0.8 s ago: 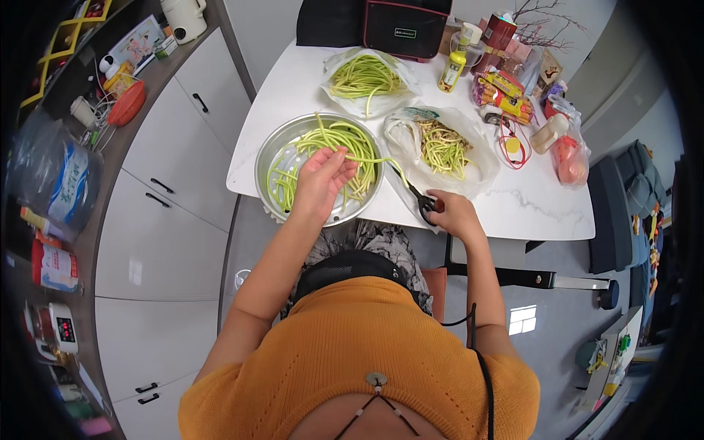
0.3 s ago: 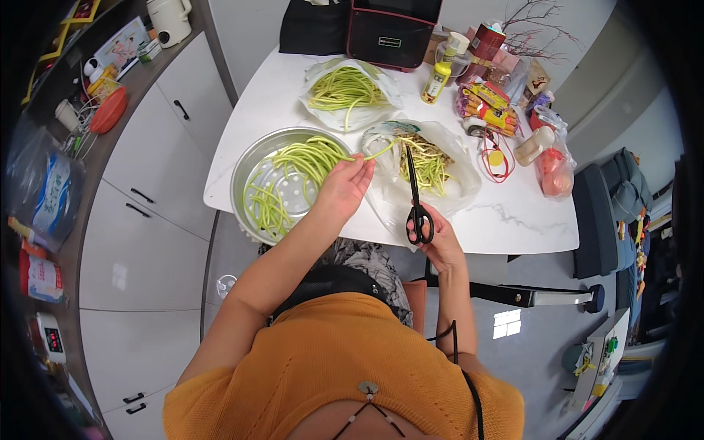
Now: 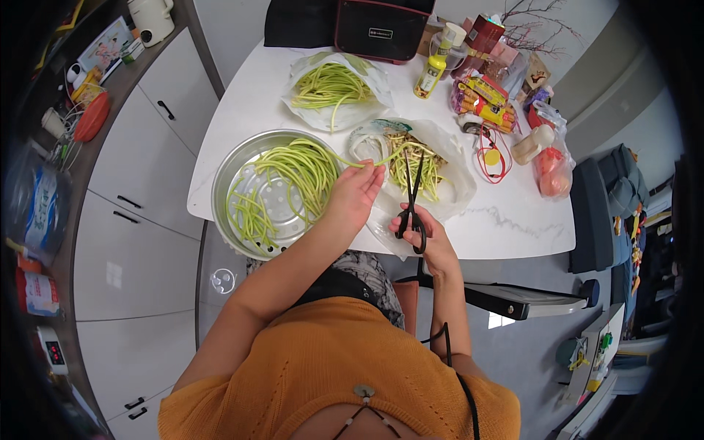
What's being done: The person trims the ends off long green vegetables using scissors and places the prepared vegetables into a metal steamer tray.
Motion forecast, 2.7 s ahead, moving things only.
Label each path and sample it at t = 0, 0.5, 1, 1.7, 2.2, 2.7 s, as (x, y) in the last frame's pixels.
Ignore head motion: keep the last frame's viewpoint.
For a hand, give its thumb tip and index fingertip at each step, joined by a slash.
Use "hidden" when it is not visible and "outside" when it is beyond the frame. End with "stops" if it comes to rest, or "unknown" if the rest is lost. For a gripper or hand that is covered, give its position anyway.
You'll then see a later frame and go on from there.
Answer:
black scissors: (412, 207) (419, 197) (421, 213) (420, 210) (394, 212) (389, 214)
long green vegetable stalk: (367, 165) (376, 173) (388, 194) hidden hidden hidden
left hand: (369, 165)/(368, 163) (390, 178)/(392, 176) (389, 187)/(394, 189) (397, 196)/(394, 191) (319, 210)/(319, 193) (265, 207)/(261, 203)
right hand: (402, 229)/(403, 205) (412, 210)/(411, 196) (415, 229)/(416, 210) (415, 222)/(414, 208) (396, 238)/(402, 214) (401, 228)/(403, 210)

